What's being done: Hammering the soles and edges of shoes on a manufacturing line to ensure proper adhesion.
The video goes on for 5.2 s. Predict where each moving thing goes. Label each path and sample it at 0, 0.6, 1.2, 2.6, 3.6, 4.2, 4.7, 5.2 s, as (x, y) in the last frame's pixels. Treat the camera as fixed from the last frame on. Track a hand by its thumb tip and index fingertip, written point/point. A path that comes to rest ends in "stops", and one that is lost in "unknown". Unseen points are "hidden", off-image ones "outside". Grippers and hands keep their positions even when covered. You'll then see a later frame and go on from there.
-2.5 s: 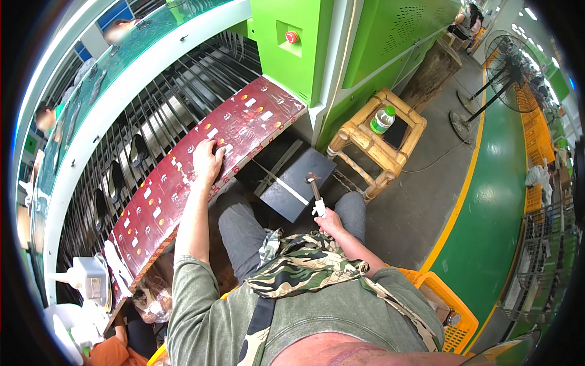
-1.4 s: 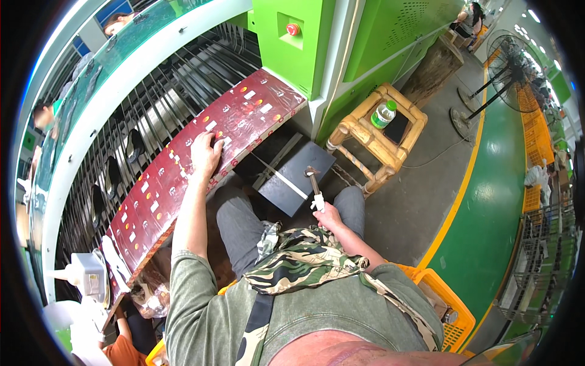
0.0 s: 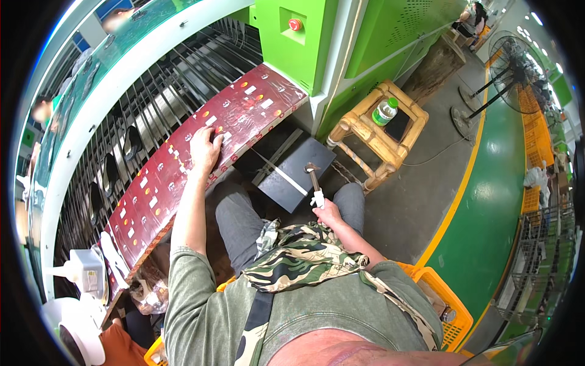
right hand: (314, 209)/(317, 204) (315, 209)/(317, 204) (315, 209)/(319, 206) (311, 199)/(317, 189) (318, 328)/(277, 312) (325, 342)/(293, 328) (350, 360)/(325, 358) (331, 356)/(331, 361)

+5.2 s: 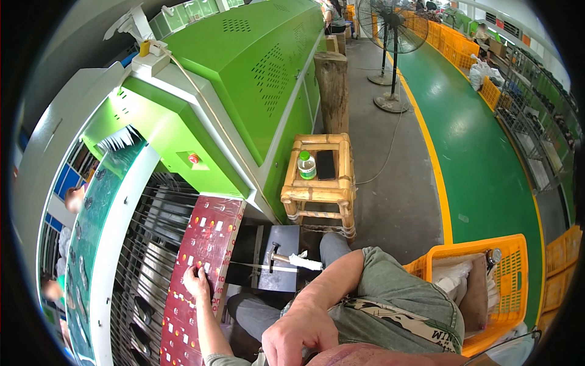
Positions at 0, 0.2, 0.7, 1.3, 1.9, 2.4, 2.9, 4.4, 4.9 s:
right hand: outside (317, 357)/(305, 362) outside outside outside outside outside outside (387, 350)/outside

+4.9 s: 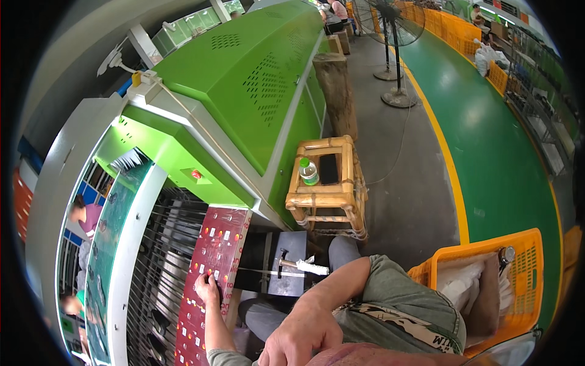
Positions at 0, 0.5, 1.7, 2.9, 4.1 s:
right hand: (347, 365)/outside (350, 356)/outside (302, 276)/(309, 282) (323, 272)/(317, 256) (316, 274)/(323, 269)

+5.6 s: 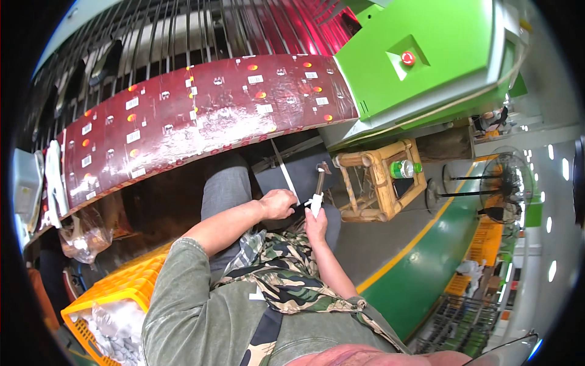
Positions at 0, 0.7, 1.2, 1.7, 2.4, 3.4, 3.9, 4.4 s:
hammer with white-wrapped handle: (318, 192) (323, 194) (319, 189) (306, 197) (307, 199) (307, 198) stops
left hand: (291, 212)/(293, 204) (287, 192)/(286, 186) (240, 179)/(236, 164) stops
right hand: (307, 208)/(310, 212) (312, 212)/(315, 213) (307, 206)/(310, 206) (296, 217)/(299, 217) stops

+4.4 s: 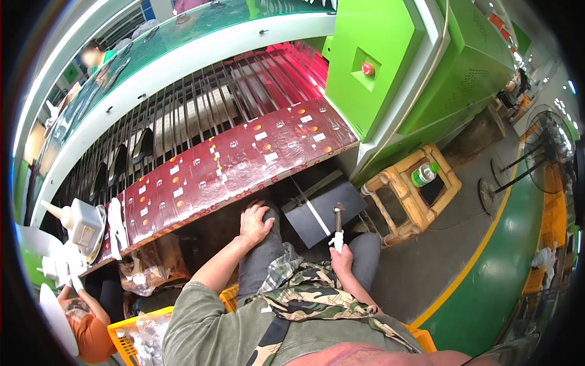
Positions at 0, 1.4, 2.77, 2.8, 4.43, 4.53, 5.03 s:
hammer with white-wrapped handle: (339, 230) (338, 228) (340, 213) stops
left hand: (273, 222)/(268, 210) (270, 220)/(266, 208) (266, 218)/(258, 203) (266, 218)/(259, 203) (278, 202)/(274, 195) stops
right hand: (332, 248)/(336, 249) (330, 249)/(336, 251) (357, 253)/(366, 245) (357, 253)/(366, 245) (422, 195)/(436, 196) (423, 194)/(437, 193) (424, 192)/(441, 187)

